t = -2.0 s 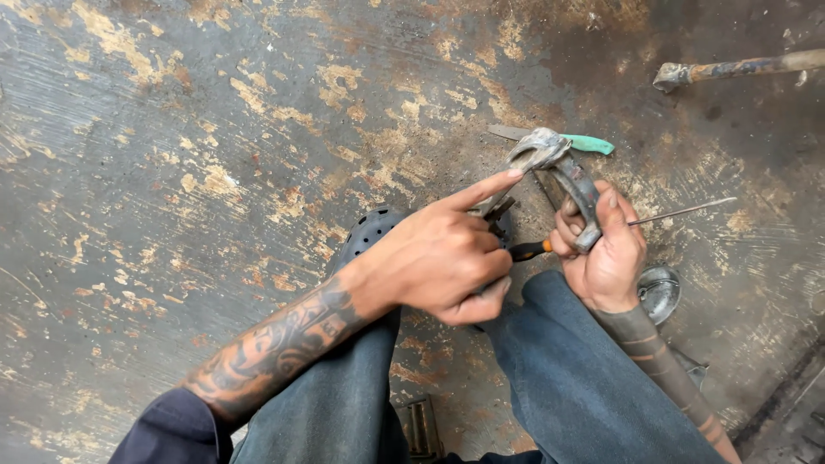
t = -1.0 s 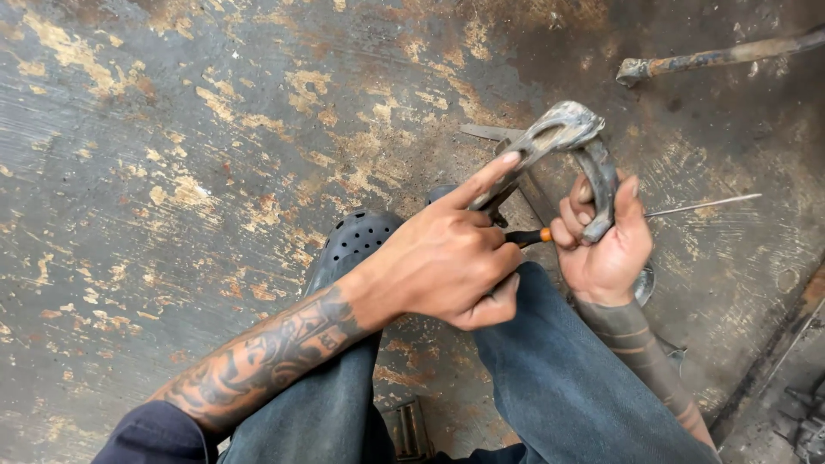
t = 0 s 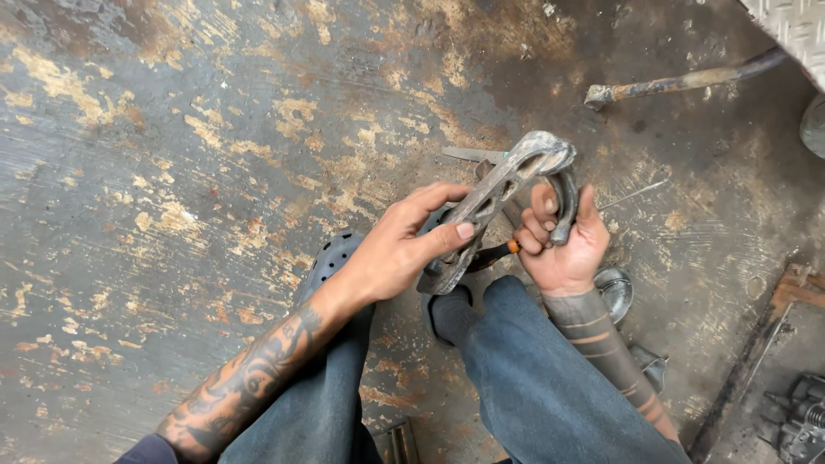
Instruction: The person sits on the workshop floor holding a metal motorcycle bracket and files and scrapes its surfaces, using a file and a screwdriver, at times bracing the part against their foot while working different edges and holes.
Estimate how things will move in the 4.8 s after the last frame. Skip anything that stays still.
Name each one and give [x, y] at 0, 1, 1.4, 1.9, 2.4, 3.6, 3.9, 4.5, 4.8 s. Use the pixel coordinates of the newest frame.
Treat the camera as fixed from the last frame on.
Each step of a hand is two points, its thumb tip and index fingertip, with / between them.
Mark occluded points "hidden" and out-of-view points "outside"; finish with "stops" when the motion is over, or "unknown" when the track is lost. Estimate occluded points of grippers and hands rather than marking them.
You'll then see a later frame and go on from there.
grey metal motorcycle bracket: [503, 187] [332, 220] [434, 181] [508, 253] [568, 315] [572, 325] [526, 324] [540, 332] [527, 318]
screwdriver with black and orange handle: [561, 226] [594, 168] outside [735, 351] [742, 403] [800, 463] [773, 422] [809, 443] [743, 450]
left hand: [470, 235]/[479, 197] [276, 174]/[310, 184] [388, 86]/[436, 98] [498, 208]/[521, 184] [579, 289]/[588, 228] [606, 336]/[597, 270] [537, 293]/[557, 238] [569, 302]/[578, 257] [556, 296]/[568, 242]
right hand: [597, 187]/[556, 208] [575, 138]/[598, 112] outside [715, 309]/[666, 315] [709, 354]/[709, 323] [791, 382]/[771, 331] [787, 379]/[795, 332] [691, 365]/[653, 342] [665, 390]/[615, 371]

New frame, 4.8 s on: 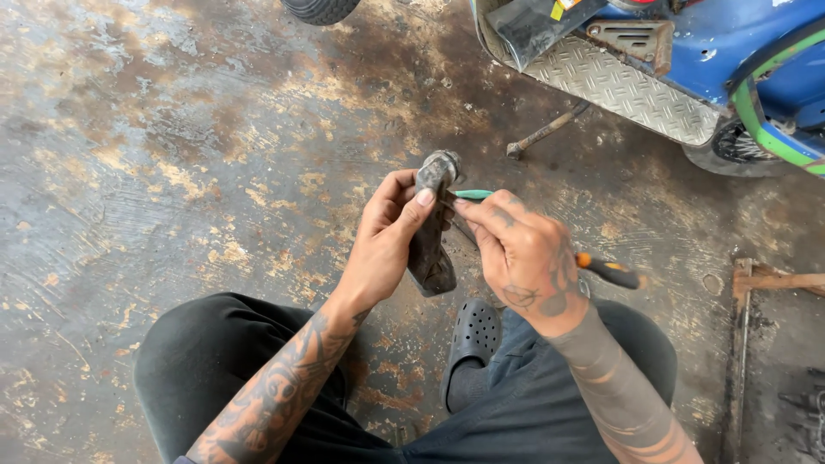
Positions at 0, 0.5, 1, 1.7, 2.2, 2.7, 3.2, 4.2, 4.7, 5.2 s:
grey metal motorcycle bracket: [429, 224] [430, 220] [426, 221] [427, 233] [426, 227] [425, 219] [427, 227] [396, 214] [399, 216] [362, 185]
screwdriver with black and orange handle: [548, 245] [542, 247] [549, 231] [529, 233] [518, 233] [515, 231] [500, 238] [483, 239] [490, 238] [537, 228]
left hand: [425, 193]/[435, 181] [421, 195]/[430, 177] [422, 186]/[428, 176] [430, 188]/[431, 183] [427, 181]/[422, 180] [425, 177]/[423, 178] [423, 183]/[423, 190] [413, 186]/[395, 186] [415, 186]/[397, 185] [343, 137]/[347, 143]
right hand: [477, 210]/[455, 212] [471, 213]/[450, 211] [471, 200]/[453, 192] [462, 203]/[448, 195] [461, 196]/[444, 187] [455, 206]/[440, 190] [449, 210]/[436, 198] [432, 216]/[417, 219] [439, 213]/[425, 220] [501, 178]/[494, 167]

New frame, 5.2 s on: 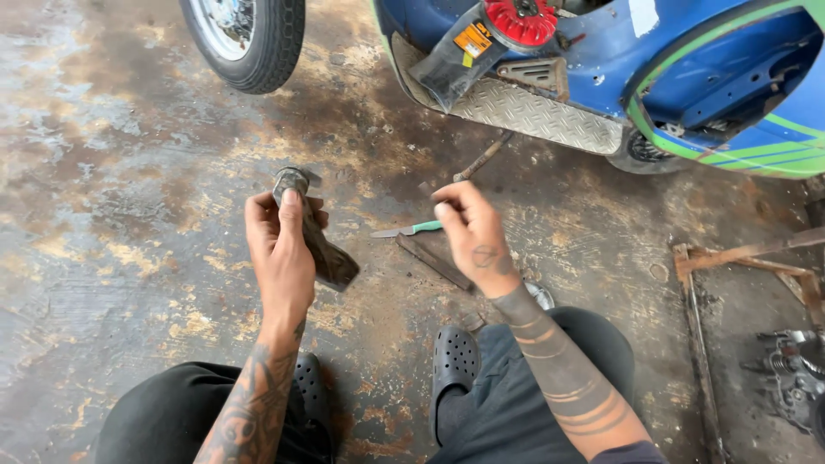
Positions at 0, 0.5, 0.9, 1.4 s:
grey metal motorcycle bracket: [312, 232] [355, 258] [368, 267] [377, 274]
left hand: [288, 191]/[293, 196] [338, 207]/[344, 215] [349, 215]/[354, 223] [360, 222]/[369, 228]
right hand: [439, 206]/[431, 197] [442, 191]/[445, 220] [468, 183]/[453, 226] [449, 210]/[447, 240]

